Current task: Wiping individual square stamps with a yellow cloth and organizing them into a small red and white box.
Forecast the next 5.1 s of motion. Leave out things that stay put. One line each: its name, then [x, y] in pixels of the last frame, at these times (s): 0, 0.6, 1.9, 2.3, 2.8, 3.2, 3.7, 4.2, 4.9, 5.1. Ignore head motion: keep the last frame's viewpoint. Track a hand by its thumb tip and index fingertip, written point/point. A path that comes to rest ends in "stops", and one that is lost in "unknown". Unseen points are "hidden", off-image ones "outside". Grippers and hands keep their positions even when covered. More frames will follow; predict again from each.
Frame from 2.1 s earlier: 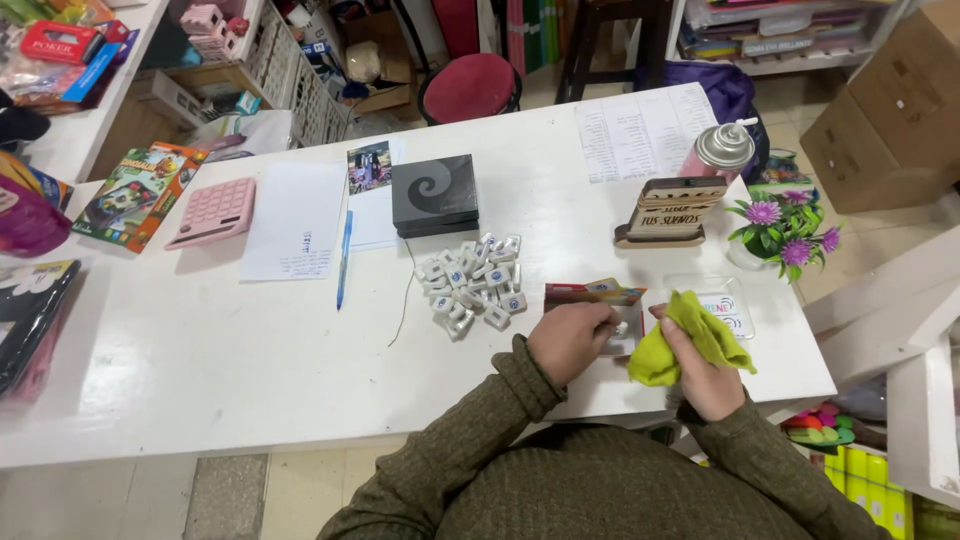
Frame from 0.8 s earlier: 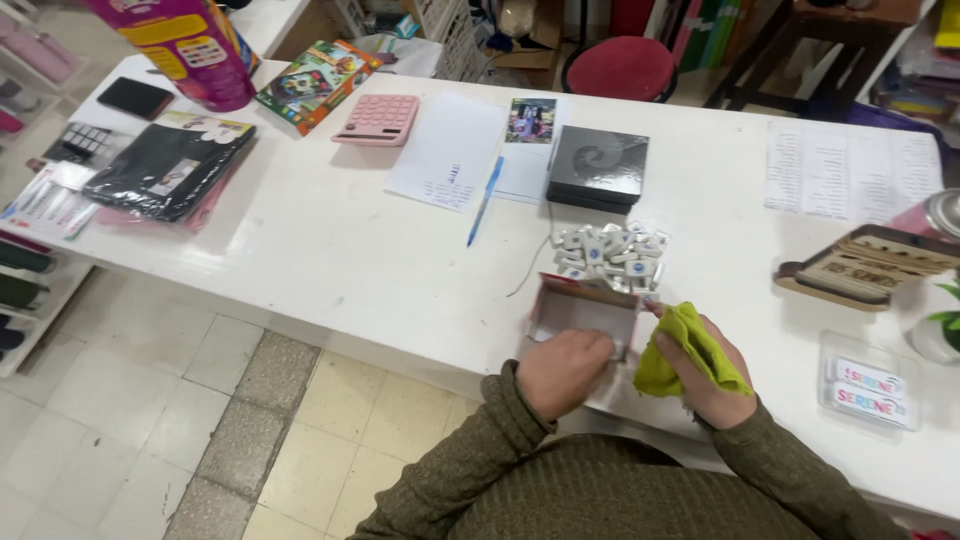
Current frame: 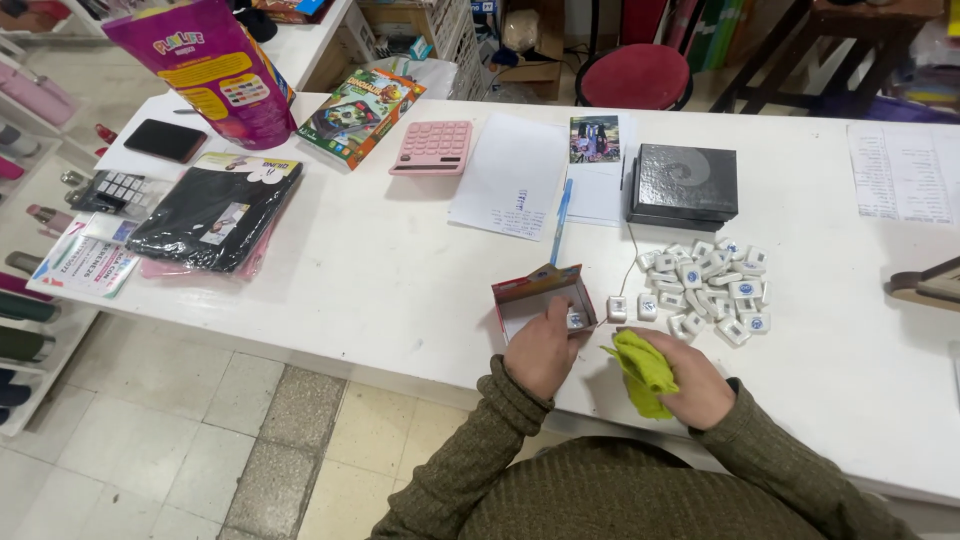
yellow cloth: [642, 370] [621, 338] [683, 352] [647, 376] [617, 379] [572, 379] [477, 421] [474, 435] [479, 445] [488, 445]
white square stamp: [617, 307] hidden [650, 373] [618, 369] [581, 365] [535, 377] [490, 429] [442, 483] [452, 495] [460, 494]
left hand: [584, 334]/[567, 305] [575, 324]/[568, 294] [659, 387]/[658, 365] [605, 365]/[596, 355] [579, 375]/[576, 355] [538, 400]/[533, 369] [457, 474]/[438, 461] [450, 495]/[432, 482] [458, 504]/[439, 490] [473, 499]/[454, 486]
right hand: [638, 381]/[635, 342] [646, 356]/[612, 298] [694, 333]/[662, 322] [620, 370]/[633, 370] [587, 375]/[594, 368] [553, 372]/[544, 358] [454, 446]/[440, 418] [454, 449]/[446, 437] [459, 457]/[454, 454] [469, 467]/[449, 455]

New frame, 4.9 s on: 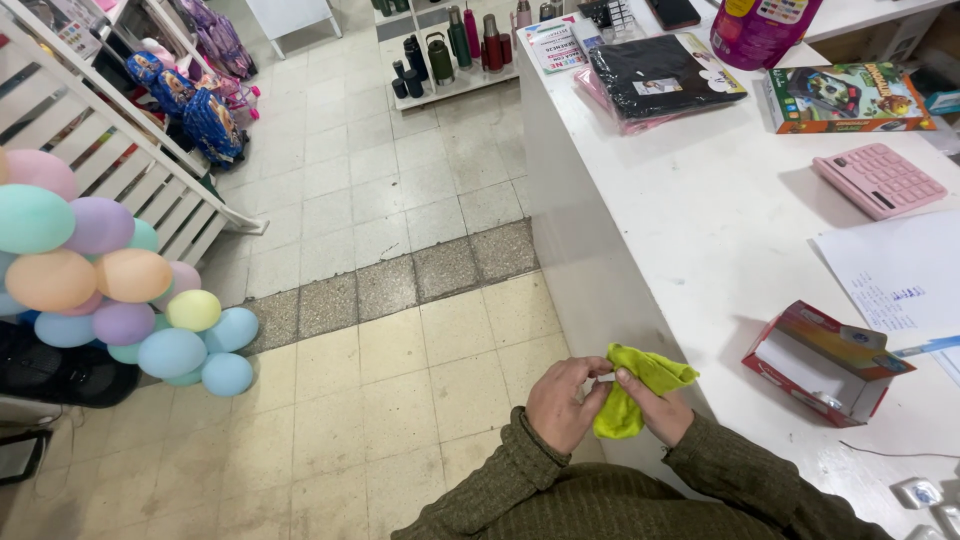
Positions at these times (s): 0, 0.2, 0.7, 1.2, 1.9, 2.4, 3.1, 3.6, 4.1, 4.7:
yellow cloth: [638, 387] [642, 395] [673, 414] [763, 468] [886, 520] outside [870, 503] [905, 518] [875, 493] [855, 495]
white square stamp: [605, 378] [609, 385] [669, 390] [761, 428] [857, 384] [841, 401] [845, 390] stops
white square stamp: [917, 494] [917, 494] [917, 494] [917, 494] [917, 494] [917, 494] [882, 477] [857, 465] [836, 453] [842, 442]
left hand: [603, 386]/[604, 365] [615, 395]/[611, 376] [634, 403]/[657, 377] [743, 440]/[756, 426] [847, 378]/[867, 376] [839, 391]/[840, 390] [838, 389]/[855, 387] [848, 463]/[845, 452] [842, 461]/[855, 452] [827, 468]/[849, 435]
right hand: [621, 374]/[612, 372] [618, 386]/[608, 369] [650, 411]/[652, 383] [738, 463]/[745, 453] [863, 480]/[866, 472] outside outside/[904, 485] [866, 482]/[903, 483] [876, 472]/[886, 439] [839, 481]/[878, 452]

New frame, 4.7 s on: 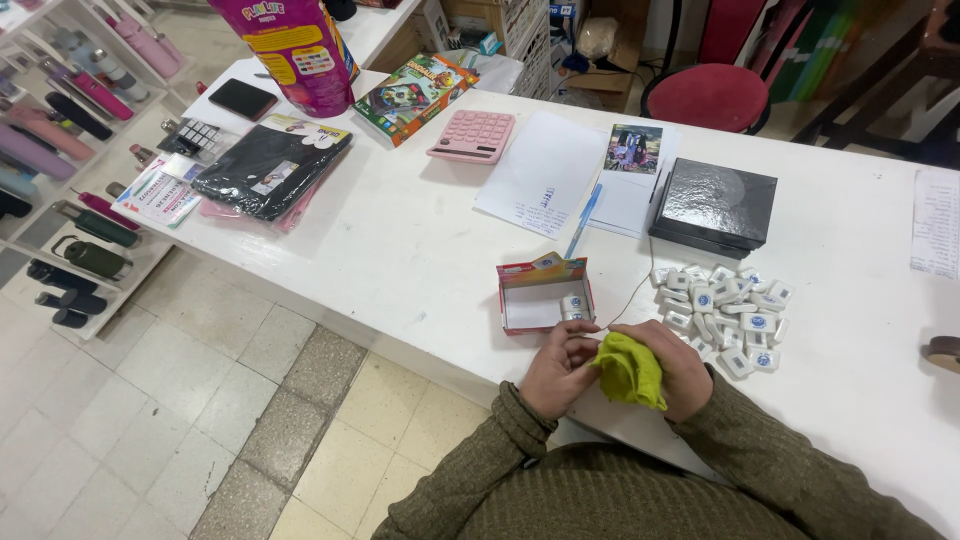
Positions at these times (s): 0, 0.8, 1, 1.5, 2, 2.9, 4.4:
yellow cloth: [629, 370] [601, 382] [555, 393] [496, 441] [502, 417] [500, 401] [686, 321]
white square stamp: [597, 337] [529, 407] [509, 428] [455, 483] [467, 466] [462, 441] [585, 273]
left hand: [605, 365]/[596, 329] [562, 396]/[563, 362] [520, 410]/[512, 382] [452, 479]/[422, 463] [463, 467]/[446, 443] [475, 458]/[446, 427] [570, 274]/[571, 268]
right hand: [615, 370]/[614, 329] [581, 379]/[563, 357] [531, 397]/[519, 388] [478, 459]/[465, 453] [476, 422]/[476, 426] [471, 405]/[475, 404] [663, 295]/[652, 309]

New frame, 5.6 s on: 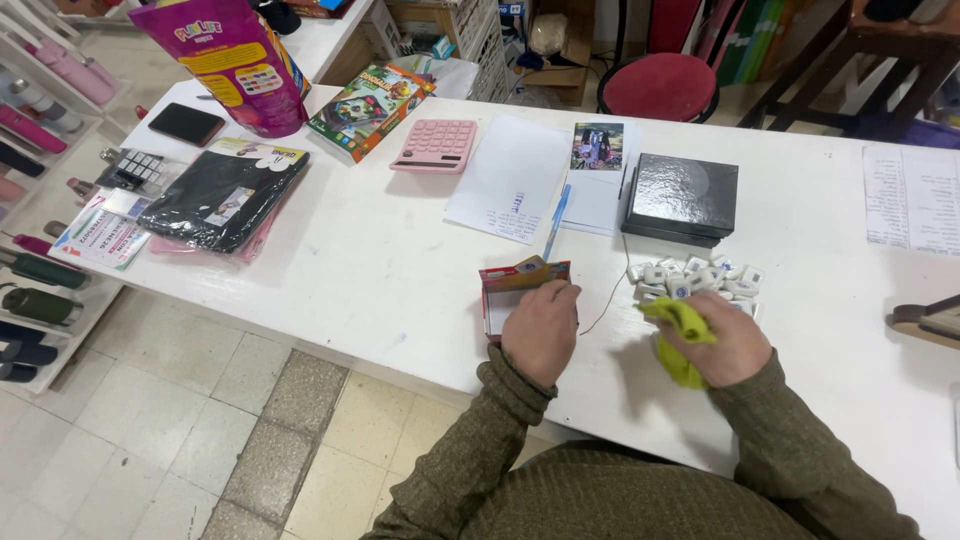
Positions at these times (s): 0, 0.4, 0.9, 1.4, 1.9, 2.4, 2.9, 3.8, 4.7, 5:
yellow cloth: [679, 336] [646, 359] [665, 354] [642, 374] [571, 408] [544, 436] [549, 464] [548, 485] [550, 396] [562, 355]
white square stamp: hidden hidden [626, 341] [600, 353] [531, 401] [520, 493] [530, 523] [520, 516] [524, 381] [534, 341]
left hand: [569, 301]/[579, 287] [616, 359]/[623, 358] [615, 353]/[620, 334] [595, 363]/[599, 348] [520, 416]/[526, 395] [536, 515]/[510, 479] outside/[520, 511] [523, 525]/[518, 503] [532, 402]/[514, 375] [537, 347]/[529, 325]
right hand: [665, 328]/[671, 309] [665, 373]/[651, 327] [627, 338]/[637, 322] [611, 359]/[610, 344] [554, 414]/[545, 387] [529, 443]/[501, 428] [533, 478]/[513, 453] [529, 495]/[522, 472] [526, 373]/[529, 385] [542, 335]/[548, 340]

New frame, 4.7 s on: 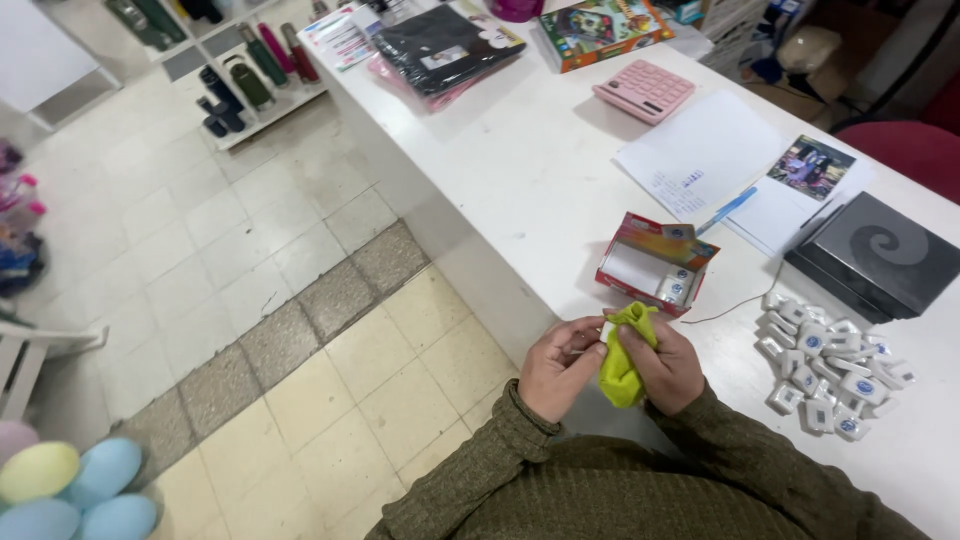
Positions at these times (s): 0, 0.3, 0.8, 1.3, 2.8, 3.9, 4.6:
yellow cloth: [627, 354] [658, 330] [730, 325] [721, 335] [768, 342] [724, 331] [714, 329]
white square stamp: [607, 332] [639, 296] [655, 271] [652, 301] [650, 287] stops
left hand: [604, 352]/[601, 323] [639, 309]/[640, 289] [647, 278]/[650, 268] [651, 298]/[647, 292] [650, 318]/[666, 293] [694, 304]/[710, 297] [697, 304]/[710, 286]
right hand: [618, 323]/[613, 336] [650, 303]/[652, 311] [744, 298]/[742, 291] [726, 310]/[727, 306] [759, 347]/[787, 319] [720, 319]/[716, 302] [719, 312]/[719, 308]

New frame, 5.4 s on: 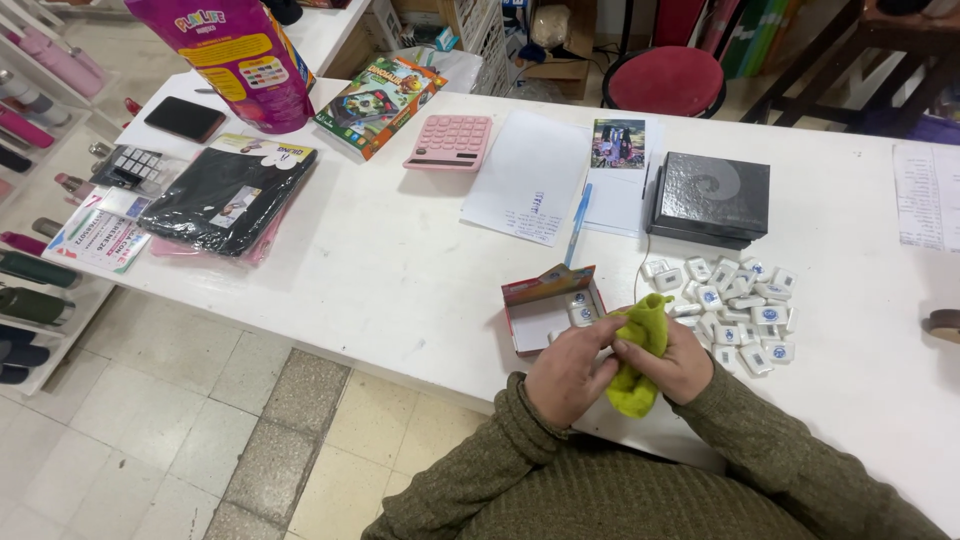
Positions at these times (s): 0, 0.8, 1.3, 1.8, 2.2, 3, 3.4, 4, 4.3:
yellow cloth: [638, 354] [654, 349] [638, 349] [629, 356] [630, 356] [628, 362] [568, 430] outside outside
white square stamp: hidden [610, 327] [568, 311] [569, 320] [564, 322] [553, 328] stops
white square stamp: hidden hidden [690, 310] [690, 310] [690, 310] [582, 388] [526, 428] outside hidden
left hand: [618, 355]/[622, 313] [614, 339]/[603, 310] [560, 308]/[562, 298] [554, 317]/[553, 324] [569, 315]/[575, 292] [576, 374]/[574, 349] [541, 450]/[531, 426] outside outside
right hand: [619, 350]/[619, 333] [636, 333]/[631, 339] [626, 329]/[627, 324] [612, 341]/[619, 330] [616, 345]/[621, 329] [620, 350]/[605, 319] [550, 433]/[538, 399] outside outside

